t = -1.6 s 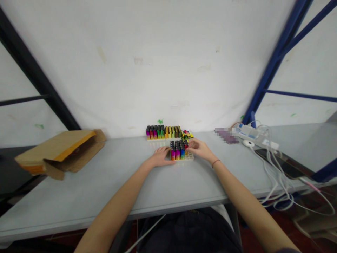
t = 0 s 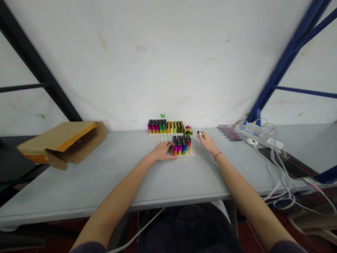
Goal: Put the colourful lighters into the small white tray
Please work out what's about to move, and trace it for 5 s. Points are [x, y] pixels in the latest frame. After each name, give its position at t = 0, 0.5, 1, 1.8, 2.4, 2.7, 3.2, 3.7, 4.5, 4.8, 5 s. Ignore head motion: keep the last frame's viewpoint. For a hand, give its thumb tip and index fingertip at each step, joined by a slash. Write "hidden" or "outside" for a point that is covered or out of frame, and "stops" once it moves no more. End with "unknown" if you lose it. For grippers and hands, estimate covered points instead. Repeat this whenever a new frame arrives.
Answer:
yellow lighter with dark top: [200, 134] [202, 137] [202, 138] [199, 137] [192, 145] [191, 146] stops
red and yellow lighter: [189, 128] [189, 128] [189, 128] [189, 128] [189, 128] [189, 128] [189, 128] [189, 128] [193, 132] [195, 133] [197, 135]
right hand: [198, 136]/[198, 137] [202, 129]/[201, 139] [203, 131]/[200, 139] [197, 132]/[198, 138] [192, 147]/[191, 145] [191, 147]/[191, 143] [198, 136]/[196, 136] [193, 137]/[186, 131] [192, 136]/[190, 133] [196, 134]/[194, 132] [198, 134]/[197, 136]

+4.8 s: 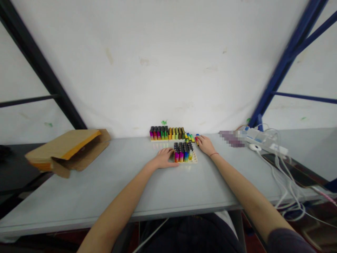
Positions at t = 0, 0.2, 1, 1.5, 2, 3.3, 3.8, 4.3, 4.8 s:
blue and yellow lighter: [198, 136] [200, 138] [206, 144] [211, 143] [213, 142] [191, 155] stops
red and yellow lighter: [196, 139] [198, 141] [198, 141] [198, 141] [198, 141] [198, 141] [202, 145] [206, 144] [212, 144]
right hand: [198, 140]/[196, 138] [200, 140]/[199, 142] [205, 135]/[204, 145] [213, 137]/[211, 144] [214, 138]/[213, 144] [196, 148]/[198, 147] [201, 146]/[203, 146] unknown

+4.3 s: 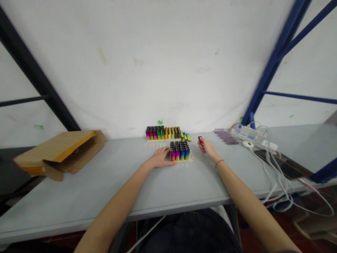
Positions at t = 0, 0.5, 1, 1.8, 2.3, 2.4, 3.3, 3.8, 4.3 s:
red and yellow lighter: [202, 143] [207, 142] [206, 143] [191, 144] stops
green and yellow lighter: hidden hidden hidden hidden [188, 137] [188, 137] [197, 142] [203, 145] [206, 144]

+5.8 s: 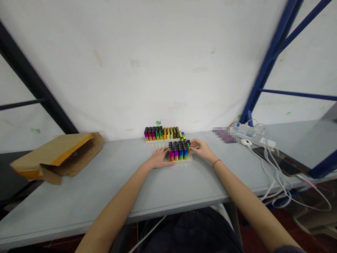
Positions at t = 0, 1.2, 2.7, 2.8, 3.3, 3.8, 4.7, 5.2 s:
small white lighter tray: [181, 157] [181, 158] [181, 157] [180, 158] [174, 155] stops
blue and yellow lighter: [183, 134] [187, 135] [206, 140] [207, 140] [207, 140] [207, 140] [184, 147] [182, 147]
left hand: [174, 163]/[171, 151] [175, 164]/[172, 151] [174, 164]/[171, 151] [172, 164]/[170, 152] [167, 163]/[164, 149] stops
right hand: [191, 148]/[190, 145] [185, 144]/[181, 141] [207, 133]/[206, 142] [208, 134]/[207, 142] [208, 136]/[207, 142] [208, 135]/[207, 142] [185, 148]/[184, 144] [195, 142]/[192, 139]

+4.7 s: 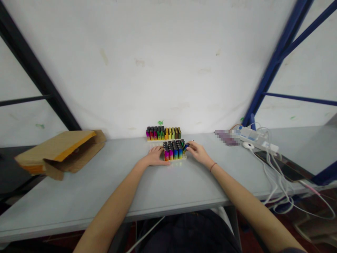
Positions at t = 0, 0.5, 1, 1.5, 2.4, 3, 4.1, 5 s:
yellow lighter with dark top: [196, 143] [196, 143] [201, 145] [204, 145] [210, 143] [189, 147] [184, 150] [184, 150]
green and yellow lighter: [193, 146] [193, 146] [193, 146] [193, 146] [193, 146] hidden [191, 143] [200, 146]
right hand: [187, 149]/[186, 145] [197, 144]/[194, 140] [203, 148]/[201, 147] unknown

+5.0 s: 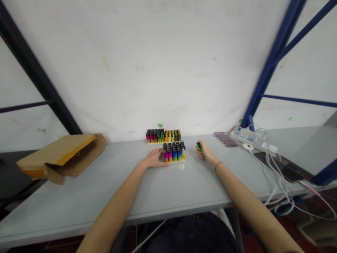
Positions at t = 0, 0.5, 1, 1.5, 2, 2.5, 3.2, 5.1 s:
small white lighter tray: [175, 158] [174, 158] [174, 158] [175, 158] [175, 158] [175, 158] [175, 158] [133, 148]
green and yellow lighter: [200, 148] [202, 147] [204, 147] [199, 146] [189, 152] [185, 153] [185, 154] [141, 144]
left hand: [169, 165]/[165, 152] [168, 165]/[165, 152] [169, 165]/[165, 152] [169, 165]/[165, 151] [169, 165]/[165, 150] [169, 165]/[165, 150] [169, 165]/[165, 151] [134, 151]/[126, 151]
right hand: [198, 141]/[198, 149] [202, 140]/[202, 148] [204, 141]/[203, 147] [197, 141]/[197, 146] [187, 153]/[186, 152] [183, 155]/[187, 150] [185, 155]/[189, 156] [187, 158]/[187, 153]

